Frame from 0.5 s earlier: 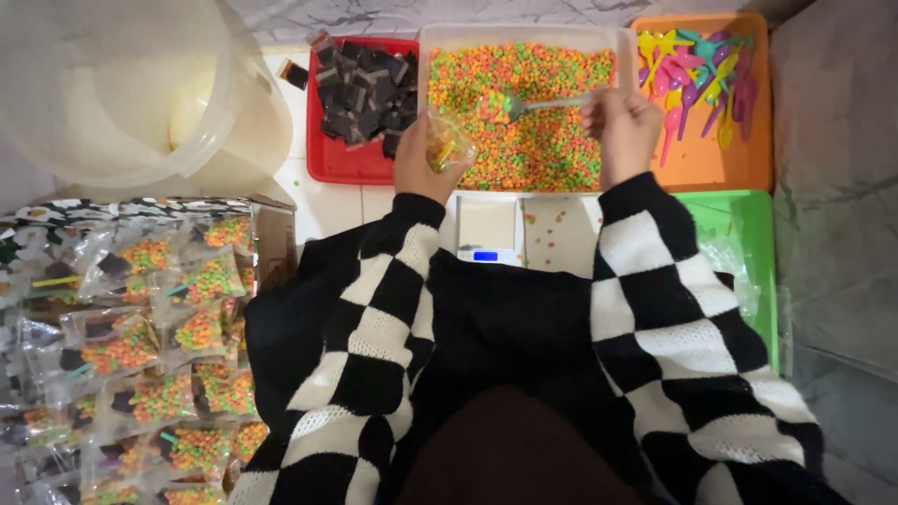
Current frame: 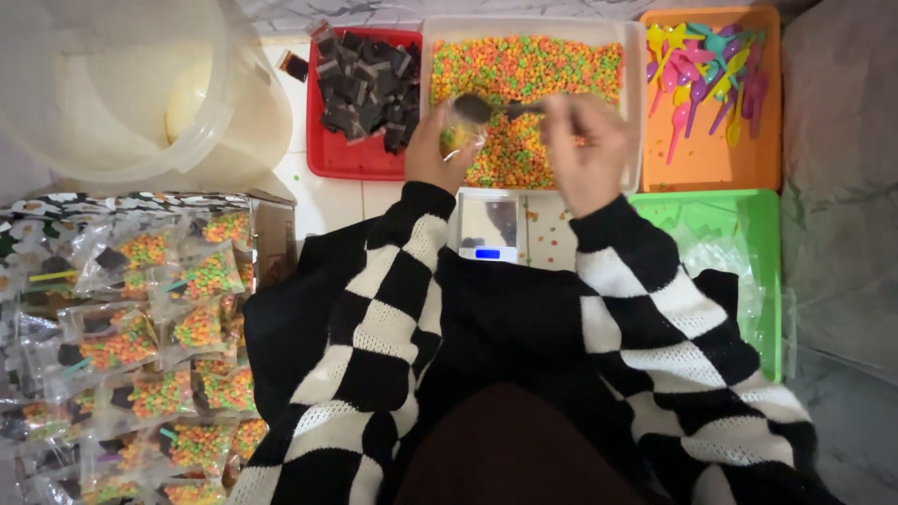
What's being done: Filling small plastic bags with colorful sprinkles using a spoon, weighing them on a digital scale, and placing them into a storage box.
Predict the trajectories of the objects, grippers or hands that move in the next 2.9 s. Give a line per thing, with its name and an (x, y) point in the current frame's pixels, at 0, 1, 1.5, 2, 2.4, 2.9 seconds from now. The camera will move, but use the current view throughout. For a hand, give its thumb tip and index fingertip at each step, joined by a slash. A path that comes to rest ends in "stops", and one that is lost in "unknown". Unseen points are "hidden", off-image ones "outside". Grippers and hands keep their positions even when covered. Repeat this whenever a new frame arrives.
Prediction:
metal spoon: (528, 108) (547, 100) (534, 96) (531, 156) hidden hidden
small clear plastic bag of colorful sprinkles: (462, 135) (445, 135) (465, 127) (454, 120) (478, 156) (508, 200)
left hand: (475, 147)/(449, 103) (467, 149)/(425, 106) (484, 146)/(446, 101) (476, 142)/(447, 98) (499, 186)/(472, 131) (310, 286)/(313, 281)
right hand: (548, 102)/(541, 108) (594, 92)/(583, 96) (558, 94)/(548, 95) (550, 159)/(567, 146) (486, 191)/(485, 173) (553, 204)/(554, 207)

